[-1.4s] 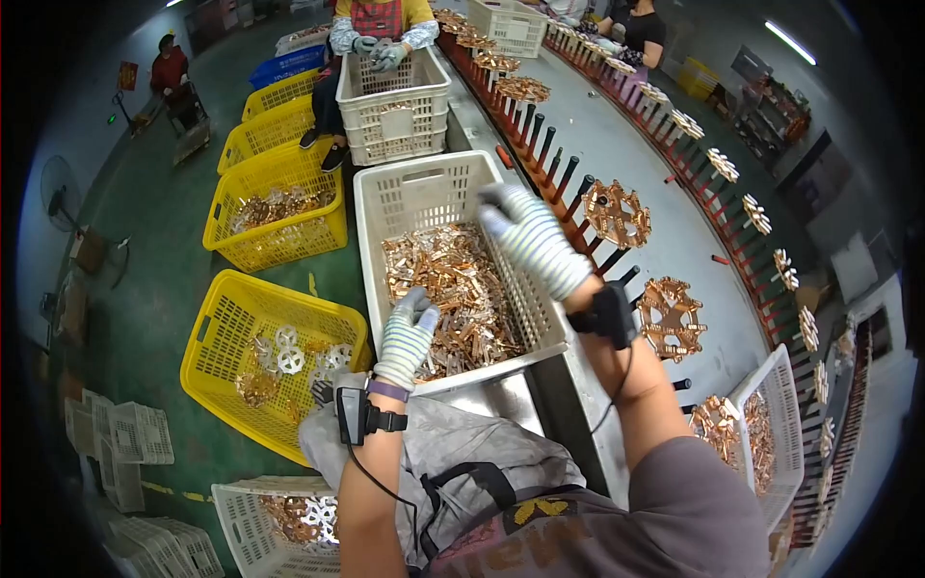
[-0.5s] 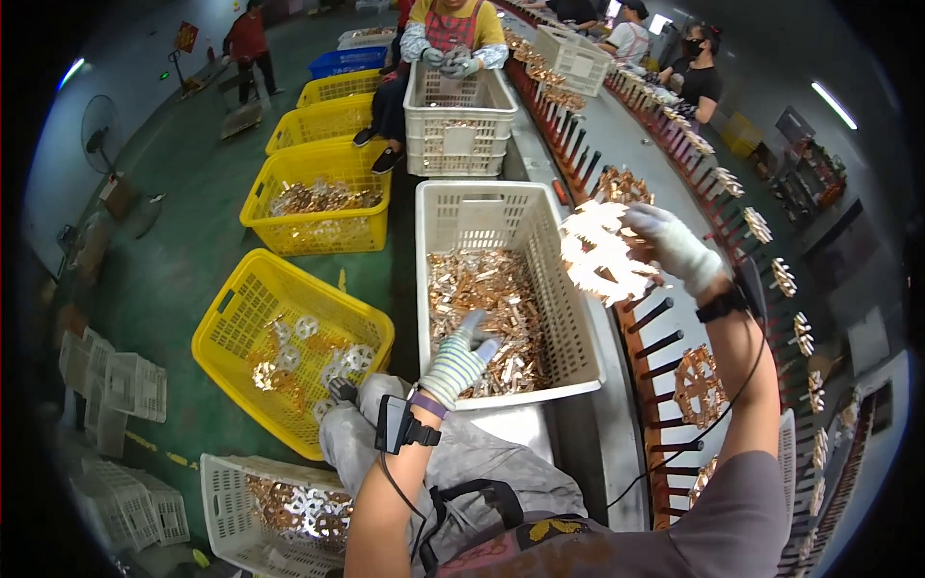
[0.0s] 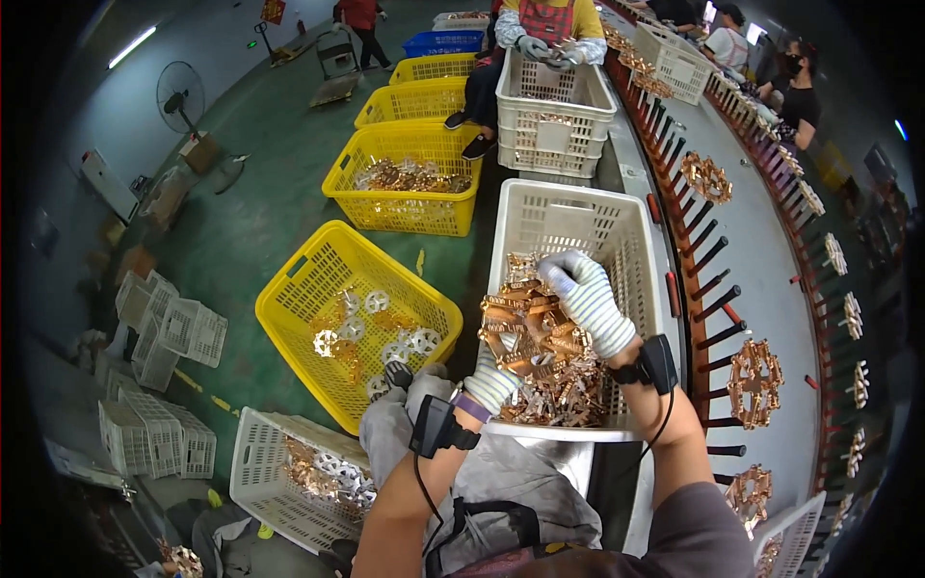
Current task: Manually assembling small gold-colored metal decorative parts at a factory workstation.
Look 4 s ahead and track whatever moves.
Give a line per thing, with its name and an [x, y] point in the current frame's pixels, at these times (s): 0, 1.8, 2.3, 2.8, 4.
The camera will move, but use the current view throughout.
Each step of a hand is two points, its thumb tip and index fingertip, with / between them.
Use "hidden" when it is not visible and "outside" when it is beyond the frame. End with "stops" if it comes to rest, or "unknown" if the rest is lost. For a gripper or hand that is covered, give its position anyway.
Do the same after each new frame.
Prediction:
round holder disc for gold parts: [532, 331] [552, 360] [529, 352] [552, 354] [548, 353]
left hand: [516, 352]/[520, 338] [541, 376]/[539, 365] [552, 302]/[546, 279] [525, 374]/[518, 363] [534, 361]/[531, 352]
right hand: [548, 270]/[544, 268] [514, 336]/[515, 330] [493, 335]/[490, 319] [540, 298]/[538, 282] [530, 300]/[526, 288]

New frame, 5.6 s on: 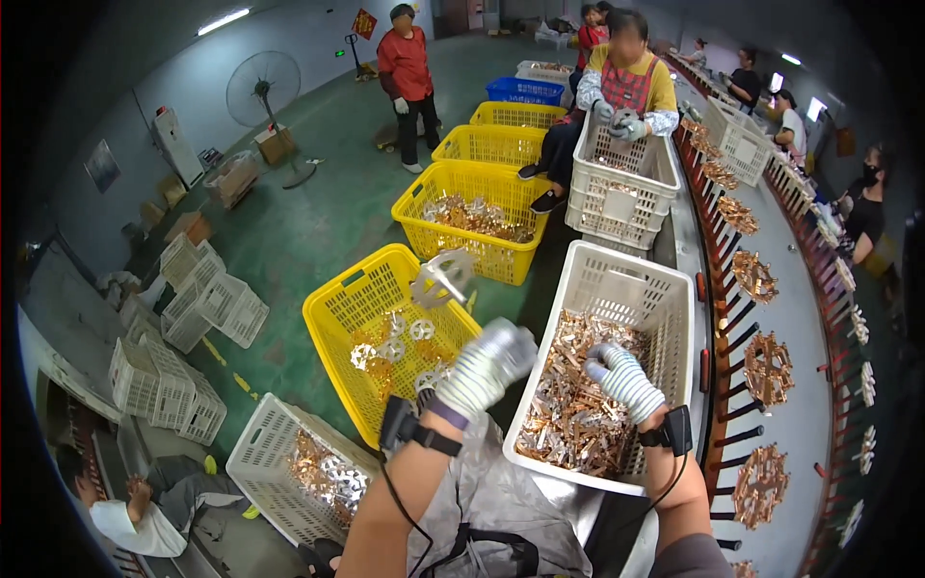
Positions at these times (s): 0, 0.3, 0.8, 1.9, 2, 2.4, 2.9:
round holder disc for gold parts: [444, 277] [427, 316] [422, 330] stops
round holder disc for gold parts: [743, 571] [743, 571] [716, 524] [557, 419] [562, 412] [593, 396] [564, 400]
left hand: [504, 330]/[511, 325] [563, 427]/[568, 400] [537, 447]/[542, 426] [569, 436]/[578, 414] [570, 433]/[580, 413] [579, 416]/[574, 405] [561, 411]/[560, 405]
right hand: [589, 368]/[592, 358] [589, 360]/[591, 345] [756, 473]/[764, 469] [547, 375]/[544, 375] [550, 371]/[549, 365] [576, 369]/[573, 363] [550, 377]/[546, 374]

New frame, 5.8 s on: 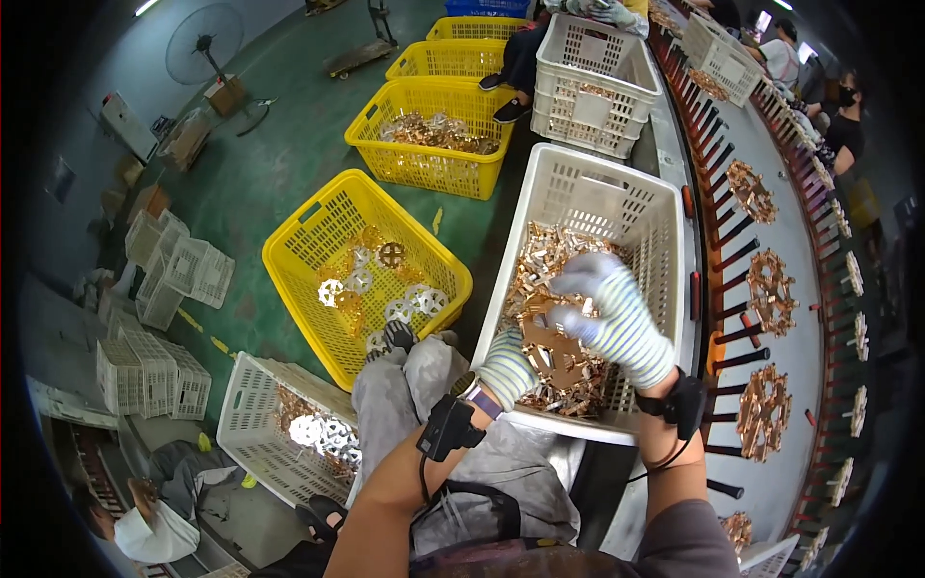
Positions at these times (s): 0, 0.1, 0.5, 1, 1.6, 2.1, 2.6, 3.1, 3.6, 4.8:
round holder disc for gold parts: [556, 335] [553, 344] [541, 334] [543, 332] [542, 322] [531, 361] [442, 294] hidden hidden hidden
round holder disc for gold parts: hidden hidden hidden hidden [733, 408] [733, 408] [733, 408] [733, 408] [722, 385] [559, 361]
left hand: [543, 349]/[546, 340] [539, 353]/[542, 342] [544, 357]/[550, 345] [546, 360]/[546, 348] [547, 356]/[542, 347] [533, 374]/[522, 372] [453, 292]/[469, 286] [495, 424]/[498, 393] [489, 402]/[489, 379] [552, 374]/[552, 346]
right hand: [562, 313]/[564, 288] [533, 324]/[534, 298] [634, 254]/[623, 251] [607, 303]/[583, 301] [631, 261]/[600, 261] [515, 337]/[505, 327] [562, 289]/[557, 277] [511, 326]/[517, 297] [754, 407]/[783, 392] [548, 288]/[538, 278]

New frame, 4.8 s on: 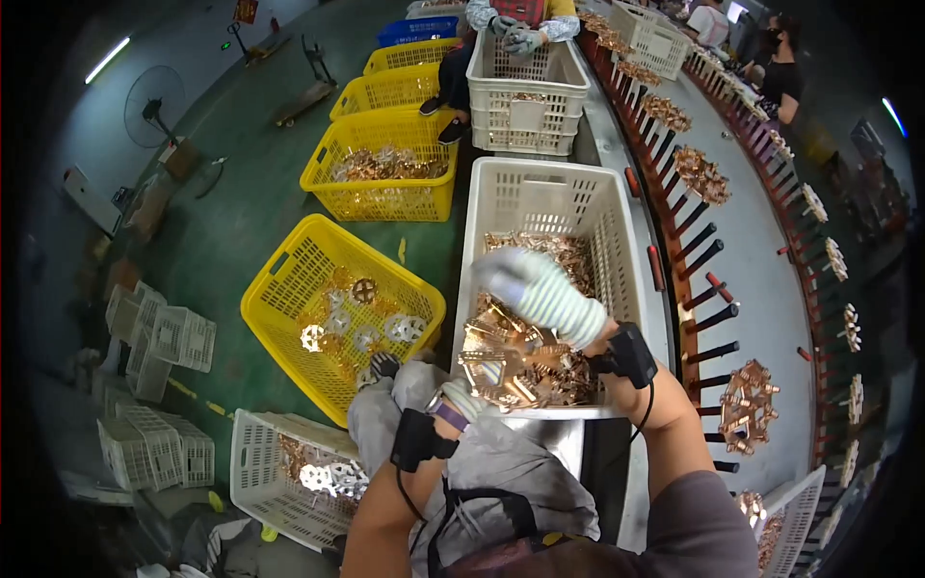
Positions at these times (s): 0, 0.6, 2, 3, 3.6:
round holder disc for gold parts: [513, 351] [552, 347] [534, 336] [520, 342] [525, 341]
left hand: [526, 372]/[521, 348] [510, 371]/[511, 360] [532, 368]/[526, 359] [525, 368]/[527, 356] [516, 370]/[508, 364]
right hand: [494, 294]/[486, 287] [521, 309]/[514, 304] [531, 293]/[525, 286] [538, 278]/[529, 268] [516, 303]/[514, 295]

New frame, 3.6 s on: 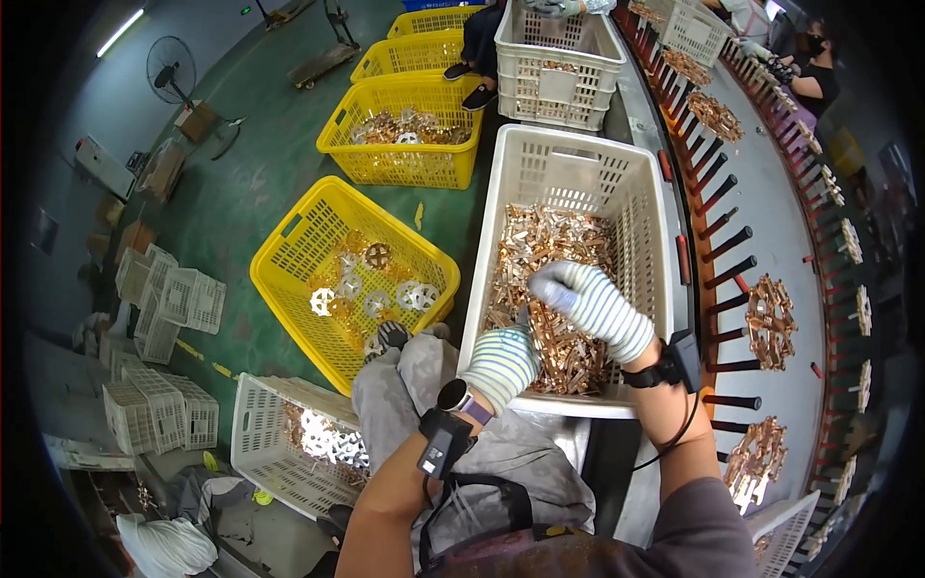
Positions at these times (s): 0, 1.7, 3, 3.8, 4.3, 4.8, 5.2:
round holder disc for gold parts: [546, 340] [447, 286] hidden hidden hidden hidden hidden
round holder disc for gold parts: hidden [732, 522] [746, 514] [501, 381] [551, 323] [557, 335] [560, 334]
left hand: [530, 358]/[521, 351] [461, 307]/[468, 295] [530, 355]/[529, 333] [521, 377]/[519, 334] [525, 339]/[517, 341] [540, 350]/[535, 335] [536, 347]/[532, 335]
right hand: [538, 287]/[536, 276] [547, 277]/[552, 252] [776, 456]/[767, 436] [464, 324]/[469, 318] [510, 292]/[510, 286] [518, 291]/[512, 284] [528, 274]/[521, 265]

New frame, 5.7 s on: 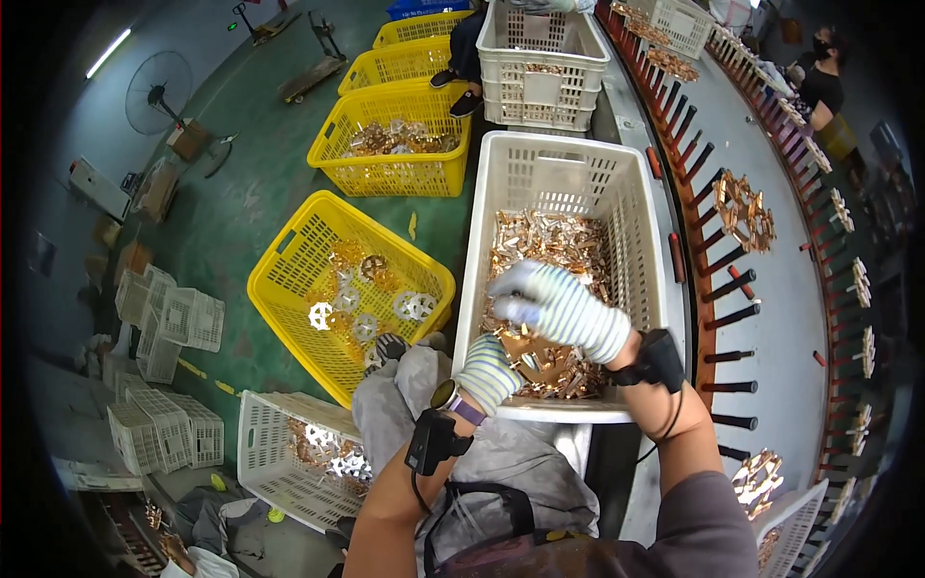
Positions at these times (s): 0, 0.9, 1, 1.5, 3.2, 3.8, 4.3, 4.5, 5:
round holder disc for gold parts: [542, 351] [527, 328] [529, 326] [513, 329] [496, 310] hidden hidden hidden hidden
round holder disc for gold parts: hidden hidden hidden hidden [775, 451] [775, 451] [801, 346] [716, 369] [683, 320]
left hand: [528, 343]/[533, 328] [531, 349]/[520, 338] [527, 348]/[518, 337] [517, 358]/[511, 349] [478, 329]/[493, 314] [526, 359]/[525, 334] [512, 382]/[514, 355] [509, 385]/[509, 355] [528, 368]/[522, 339]
right hand: [509, 299]/[504, 290] [544, 268]/[534, 271] [541, 262]/[532, 265] [523, 268]/[512, 260] [531, 268]/[539, 246] [618, 265]/[624, 236] [815, 319]/[804, 310] [783, 260]/[771, 253] [660, 289]/[661, 255]

